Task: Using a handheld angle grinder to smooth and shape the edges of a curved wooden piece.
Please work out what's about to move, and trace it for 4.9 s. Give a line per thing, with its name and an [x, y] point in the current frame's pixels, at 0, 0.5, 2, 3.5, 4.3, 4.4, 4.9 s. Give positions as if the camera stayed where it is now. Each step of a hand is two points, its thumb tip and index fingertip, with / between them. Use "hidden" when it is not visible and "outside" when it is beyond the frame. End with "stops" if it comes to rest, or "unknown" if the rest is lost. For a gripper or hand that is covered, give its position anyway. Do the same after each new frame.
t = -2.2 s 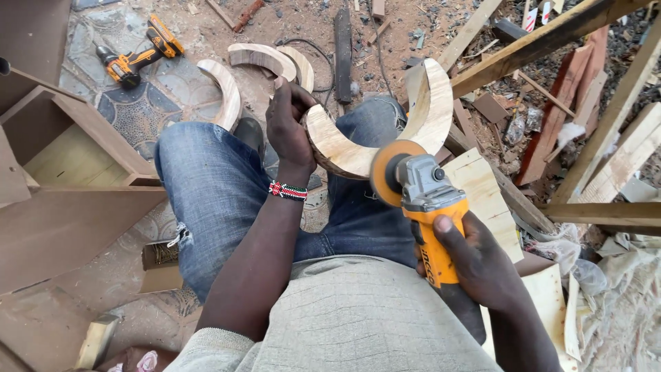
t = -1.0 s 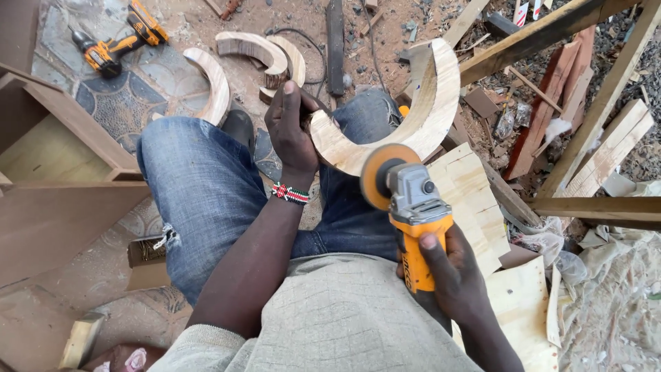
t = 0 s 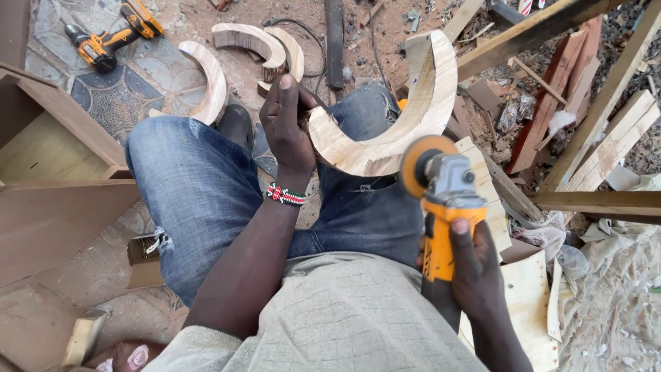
orange angle grinder: [447, 219] [428, 229] [421, 222] [452, 218] [445, 218] [430, 222] [417, 228]
right hand: [460, 218]/[438, 210] [435, 234]/[422, 221] [428, 229]/[417, 211] [470, 218]/[447, 205] [461, 217]/[439, 209] [440, 226]/[423, 206] [423, 236]/[416, 217]

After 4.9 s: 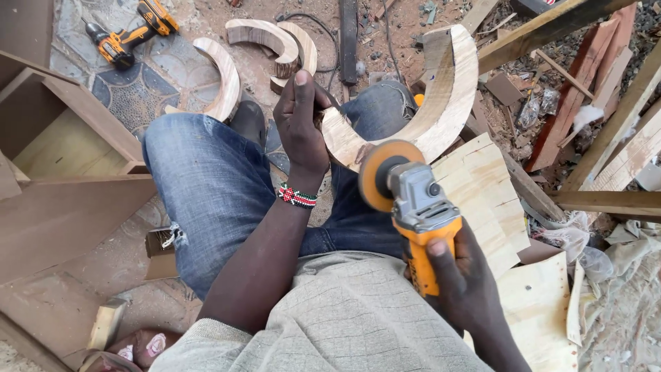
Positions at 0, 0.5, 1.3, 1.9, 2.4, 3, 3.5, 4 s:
orange angle grinder: [426, 229] [504, 232] [529, 251] [540, 245] [451, 196] [414, 175] [392, 172] [383, 162]
curved wooden piece: [434, 128] [428, 137] [426, 157] [353, 95] [312, 142] [297, 152] [285, 152] [280, 152]
left hand: [298, 77]/[324, 105] [326, 133]/[322, 145] [413, 126]/[448, 108] [325, 136]/[305, 85] [317, 182]/[270, 146] [310, 210]/[271, 153] [304, 211]/[261, 155] [301, 212]/[250, 158]
right hand: [432, 238]/[426, 218] [531, 236]/[493, 217] [535, 255]/[512, 233] [552, 253]/[517, 222] [472, 185]/[429, 181] [427, 163]/[404, 163] [398, 173]/[381, 165] [390, 170]/[375, 154]

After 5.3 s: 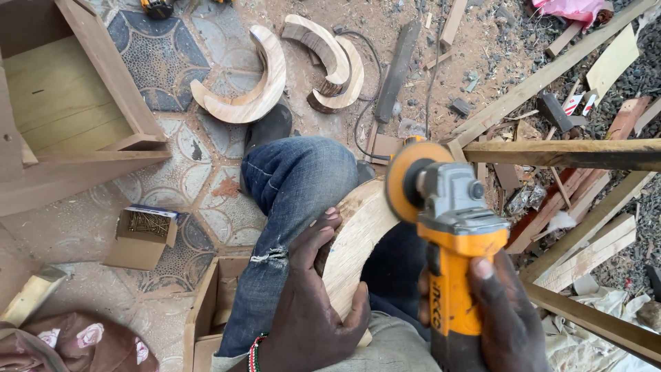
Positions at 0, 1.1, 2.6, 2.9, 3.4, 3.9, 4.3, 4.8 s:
orange angle grinder: [460, 253] [488, 263] [485, 275] [447, 271] [476, 247] [476, 248] [478, 246] [500, 254]
curved wooden piece: [362, 215] [373, 207] [376, 203] [365, 208] [380, 197] [377, 195] [381, 195] [388, 197]
right hand: [480, 266]/[450, 229] [520, 265]/[484, 240] [514, 279]/[477, 263] [466, 288]/[437, 254] [499, 258]/[467, 223] [500, 259]/[467, 228] [503, 256]/[470, 226] [526, 262]/[486, 234]

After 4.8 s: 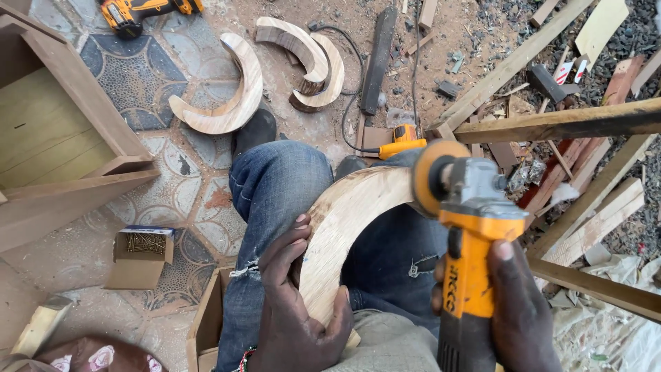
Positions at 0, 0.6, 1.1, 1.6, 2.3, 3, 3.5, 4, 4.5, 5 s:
orange angle grinder: [475, 240] [457, 258] [457, 264] [517, 284] [479, 292] [482, 286] [462, 293] [475, 290] [498, 300] [482, 280]
curved wooden piece: [355, 196] [350, 198] [352, 195] [360, 178] [369, 166] [361, 164] [361, 162] [356, 160] [355, 165] [365, 167]
left hand: [341, 291]/[305, 245] [336, 287]/[297, 233] [335, 286]/[295, 231] [309, 249]/[299, 177] [307, 220]/[328, 144] [302, 221]/[318, 142] [302, 219]/[319, 143] [297, 218]/[311, 140] [302, 219]/[316, 141] [304, 221]/[329, 149]
right hand: [499, 246]/[462, 220] [477, 272]/[450, 244] [476, 278]/[451, 248] [534, 302]/[496, 266] [492, 305]/[467, 277] [496, 301]/[468, 273] [476, 308]/[451, 280] [488, 303]/[461, 275] [520, 314]/[488, 280] [495, 296]/[465, 267]

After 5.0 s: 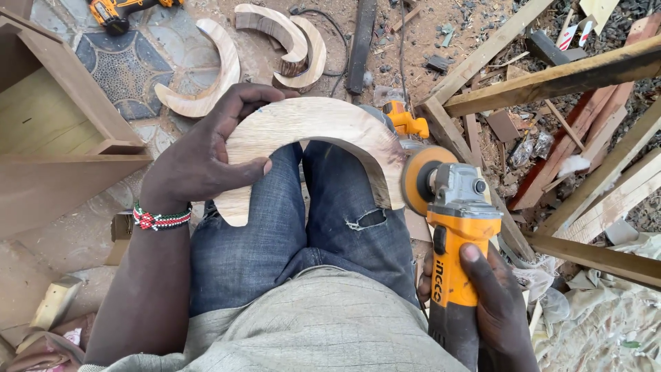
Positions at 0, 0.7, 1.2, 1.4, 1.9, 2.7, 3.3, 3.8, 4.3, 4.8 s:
orange angle grinder: [459, 238] [448, 217] [449, 226] [447, 223] [463, 225] [403, 215] [426, 211] [385, 194] [402, 204] [393, 190]
curved wooden piece: [315, 118] [308, 119] [305, 120] [306, 120] [304, 125] [293, 117] [316, 116] [312, 140] [315, 124] [314, 127]
left hand: [260, 172]/[277, 100] [261, 174]/[277, 102] [260, 173]/[277, 103] [260, 173]/[276, 103] [256, 178]/[273, 108] [230, 106]/[291, 98] [230, 148]/[273, 108] [206, 201]/[246, 124] [206, 187]/[240, 113] [197, 198]/[217, 114]
right hand: [468, 251]/[445, 229] [461, 227]/[437, 212] [457, 238]/[443, 213] [460, 233]/[439, 216] [482, 230]/[451, 206] [419, 219]/[388, 209] [449, 211]/[411, 207] [395, 192]/[373, 177] [419, 200]/[388, 190] [404, 193]/[381, 180]

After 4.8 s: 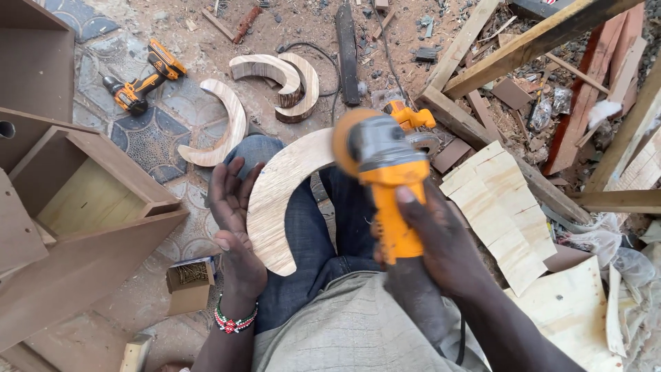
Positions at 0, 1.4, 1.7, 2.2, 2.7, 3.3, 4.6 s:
orange angle grinder: [395, 192] [389, 194] [392, 199] [381, 202] [379, 208] [372, 235] [368, 178]
curved wooden piece: [308, 154] [297, 167] [298, 163] [295, 155] [296, 153] [316, 148] [294, 173]
left hand: [217, 240]/[223, 163] [264, 247]/[224, 171] [337, 278]/[264, 178] [316, 248]/[261, 182] [315, 250]/[260, 183] [319, 246]/[264, 182] [322, 247]/[266, 178]
right hand: [404, 193]/[383, 185] [394, 187]/[378, 186] [400, 197]/[381, 197] [389, 206]/[370, 203] [387, 215]/[373, 215] [377, 244]/[358, 226] [374, 169]/[360, 175]

